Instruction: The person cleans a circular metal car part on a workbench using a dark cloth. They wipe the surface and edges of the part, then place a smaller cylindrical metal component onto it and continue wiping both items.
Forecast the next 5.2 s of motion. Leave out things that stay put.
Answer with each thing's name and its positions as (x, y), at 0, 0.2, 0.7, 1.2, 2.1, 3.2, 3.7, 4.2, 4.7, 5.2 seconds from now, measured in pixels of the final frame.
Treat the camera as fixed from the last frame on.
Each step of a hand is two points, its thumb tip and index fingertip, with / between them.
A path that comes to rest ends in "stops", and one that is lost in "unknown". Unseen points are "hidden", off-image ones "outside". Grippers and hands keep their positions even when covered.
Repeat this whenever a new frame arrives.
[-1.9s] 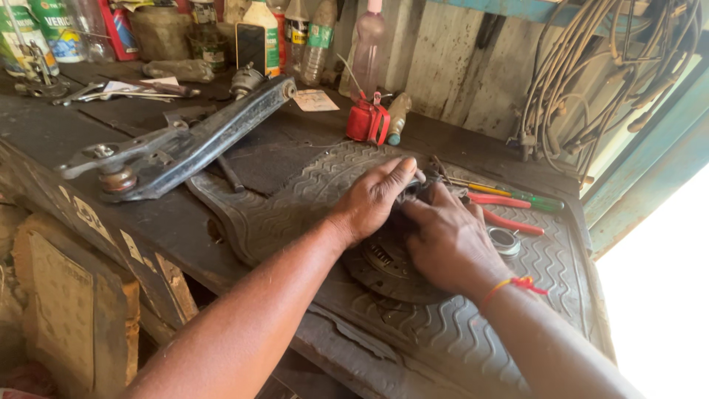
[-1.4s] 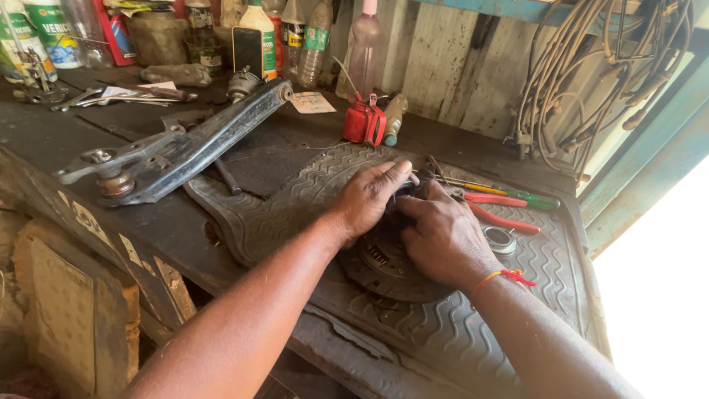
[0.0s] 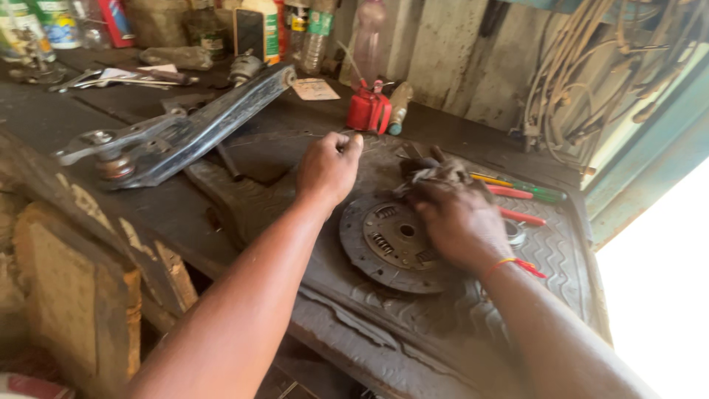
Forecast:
dark cloth rag: (434, 177) (432, 177) (401, 194) (381, 199) (428, 185) (410, 226) (406, 196) (412, 183) (415, 181) (421, 170)
left hand: (360, 140)/(348, 151) (356, 169)/(345, 150) (387, 165)/(372, 179) (378, 151)/(375, 161) (387, 156)/(377, 174) (386, 150)/(375, 172) (384, 148)/(386, 168) (386, 148)/(380, 165) (383, 139)/(377, 159) (375, 132)/(381, 140)
right hand: (420, 208)/(422, 180) (454, 201)/(464, 180) (414, 206)/(423, 179) (377, 251)/(361, 235) (425, 214)/(427, 204) (400, 338)/(413, 236) (365, 247)/(368, 196) (380, 242)/(388, 194) (375, 218)/(392, 187) (399, 198)/(413, 180)

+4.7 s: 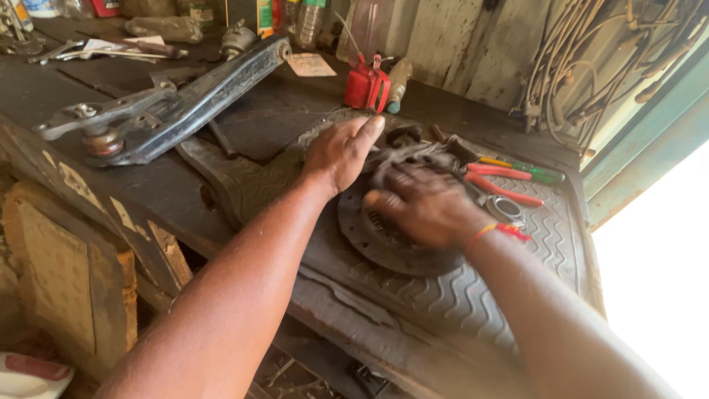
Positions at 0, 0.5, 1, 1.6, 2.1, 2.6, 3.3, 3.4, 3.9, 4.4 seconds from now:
dark cloth rag: (410, 162) (417, 151) (412, 153) (405, 150) (523, 150) (408, 171) (438, 182) (427, 185) (416, 183) (434, 171)
left hand: (378, 118)/(372, 139) (369, 109)/(376, 120) (374, 112)/(374, 126) (371, 109)/(373, 122) (387, 135)/(369, 160) (385, 132)/(360, 153) (391, 131)/(372, 155) (391, 133)/(372, 156) (388, 128)/(376, 148) (386, 126)/(378, 145)
right hand: (368, 200)/(387, 169) (393, 179)/(409, 161) (400, 186)/(419, 162) (402, 187)/(406, 158) (574, 91)/(585, 54) (400, 195)/(393, 169) (444, 186)/(429, 174) (440, 187)/(426, 173) (437, 183)/(420, 169) (446, 168)/(429, 152)

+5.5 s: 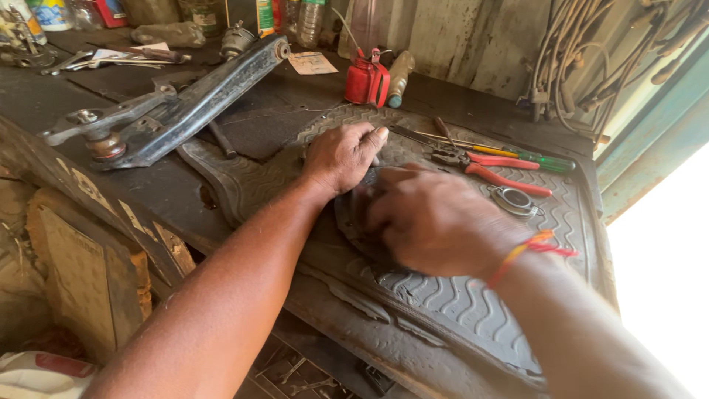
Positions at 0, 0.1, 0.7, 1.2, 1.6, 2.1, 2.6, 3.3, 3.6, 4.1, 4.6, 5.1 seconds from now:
round metal clutch disc: (399, 217) (399, 217) (399, 217) (399, 217) (399, 217) (399, 217) (399, 217) (399, 217) (399, 217) (399, 217) (399, 217) (402, 201)
dark cloth rag: (371, 216) (382, 210) (395, 213) (407, 206) (405, 189) (418, 177) (440, 221) (383, 240) (415, 226) (426, 216) (402, 221) (409, 162)
left hand: (386, 133)/(372, 148) (384, 132)/(371, 148) (383, 130)/(372, 147) (383, 130)/(372, 147) (384, 132)/(374, 147) (386, 137)/(372, 148) (392, 173)/(382, 161) (391, 170)/(381, 159) (391, 169)/(380, 159) (388, 167)/(377, 158) (379, 145)/(375, 144) (380, 142)/(375, 137)
right hand: (396, 231)/(374, 231) (415, 210)/(401, 211) (420, 228)/(402, 227) (418, 224)/(423, 213) (416, 186)/(420, 176) (425, 189)/(408, 173) (447, 226)/(444, 233) (385, 241)/(376, 221) (409, 222)/(408, 217) (416, 201)/(408, 196) (390, 276)/(382, 210) (418, 151)/(437, 126)

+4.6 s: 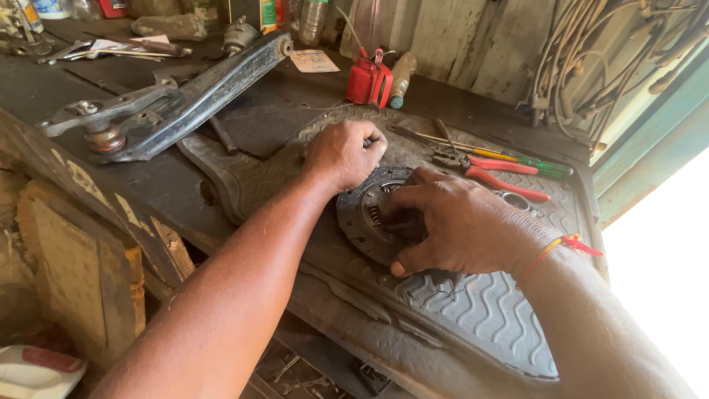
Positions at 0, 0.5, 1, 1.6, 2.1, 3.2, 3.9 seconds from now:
round metal clutch disc: (400, 219) (407, 202) (400, 203) stops
dark cloth rag: (408, 222) (416, 163) (392, 179) (392, 170) (430, 157) (407, 221) (400, 204)
right hand: (395, 277)/(388, 210) (425, 152)/(444, 127) (408, 202)/(386, 191) (402, 190)/(380, 172) (449, 165)/(432, 146) (423, 226)/(407, 227) (415, 228)/(417, 211)

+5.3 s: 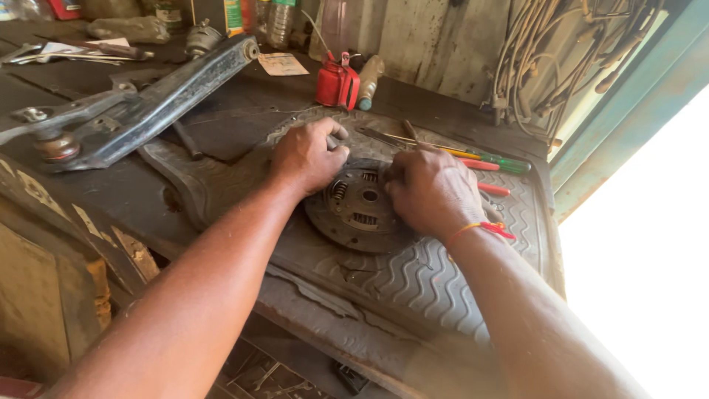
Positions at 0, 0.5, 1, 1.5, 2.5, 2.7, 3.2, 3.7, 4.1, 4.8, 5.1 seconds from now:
round metal clutch disc: (367, 204) (367, 204) (367, 204) (367, 204) (367, 204) (367, 204) (367, 204) (367, 204) (366, 208) (362, 168) (366, 145)
dark cloth rag: (397, 183) (398, 175) (429, 233) (404, 242) (411, 172) (366, 176) (349, 182) (356, 220) (420, 179) (438, 157) (452, 155)
left hand: (344, 149)/(343, 138) (345, 148)/(343, 137) (347, 149)/(344, 138) (344, 147)/(341, 138) (341, 142)/(344, 136) (339, 141)/(344, 134) (339, 141)/(345, 133) (338, 142)/(344, 135) (360, 157)/(350, 142) (341, 116)/(331, 87) (342, 117)/(330, 74)
right hand: (390, 180)/(398, 171) (397, 181)/(403, 178) (410, 199)/(429, 191) (370, 213)/(380, 215) (412, 175)/(409, 167) (369, 178)/(375, 165) (357, 189)/(345, 178) (375, 227)/(337, 227) (432, 178)/(418, 167) (454, 146)/(455, 134) (467, 135)/(469, 124)

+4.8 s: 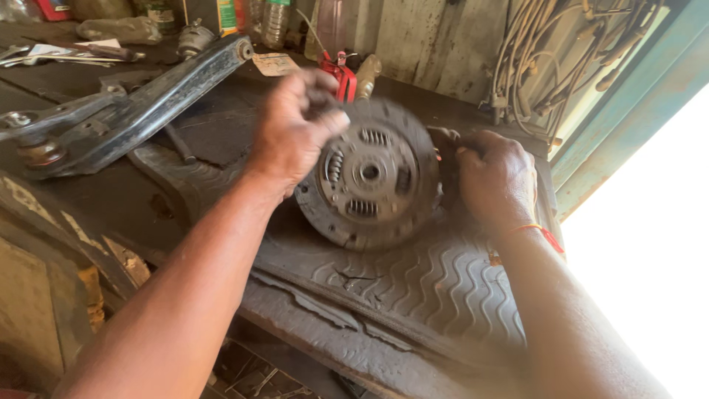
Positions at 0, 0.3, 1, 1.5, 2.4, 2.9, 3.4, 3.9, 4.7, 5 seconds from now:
round metal clutch disc: (369, 174) (376, 152) (354, 211) (347, 239) stops
dark cloth rag: (448, 161) (462, 158) (460, 151) (436, 120) (378, 177) (339, 193) (306, 212) (292, 252) (342, 214) (343, 232)
left hand: (346, 119)/(335, 87) (348, 120)/(335, 74) (322, 170)/(366, 141) (345, 136)/(346, 131) (342, 170)/(341, 156) (348, 168)/(341, 161) (343, 168)/(339, 164) (341, 169)/(340, 160) (344, 173)/(336, 167) (356, 184)/(335, 169)
right hand: (464, 149)/(465, 137) (478, 137)/(480, 126) (479, 138)/(480, 125) (458, 124)/(452, 110) (396, 185)/(372, 178) (360, 197)/(344, 185) (327, 214)/(313, 201) (318, 245)/(287, 242) (357, 218)/(331, 207) (365, 250)/(336, 248)

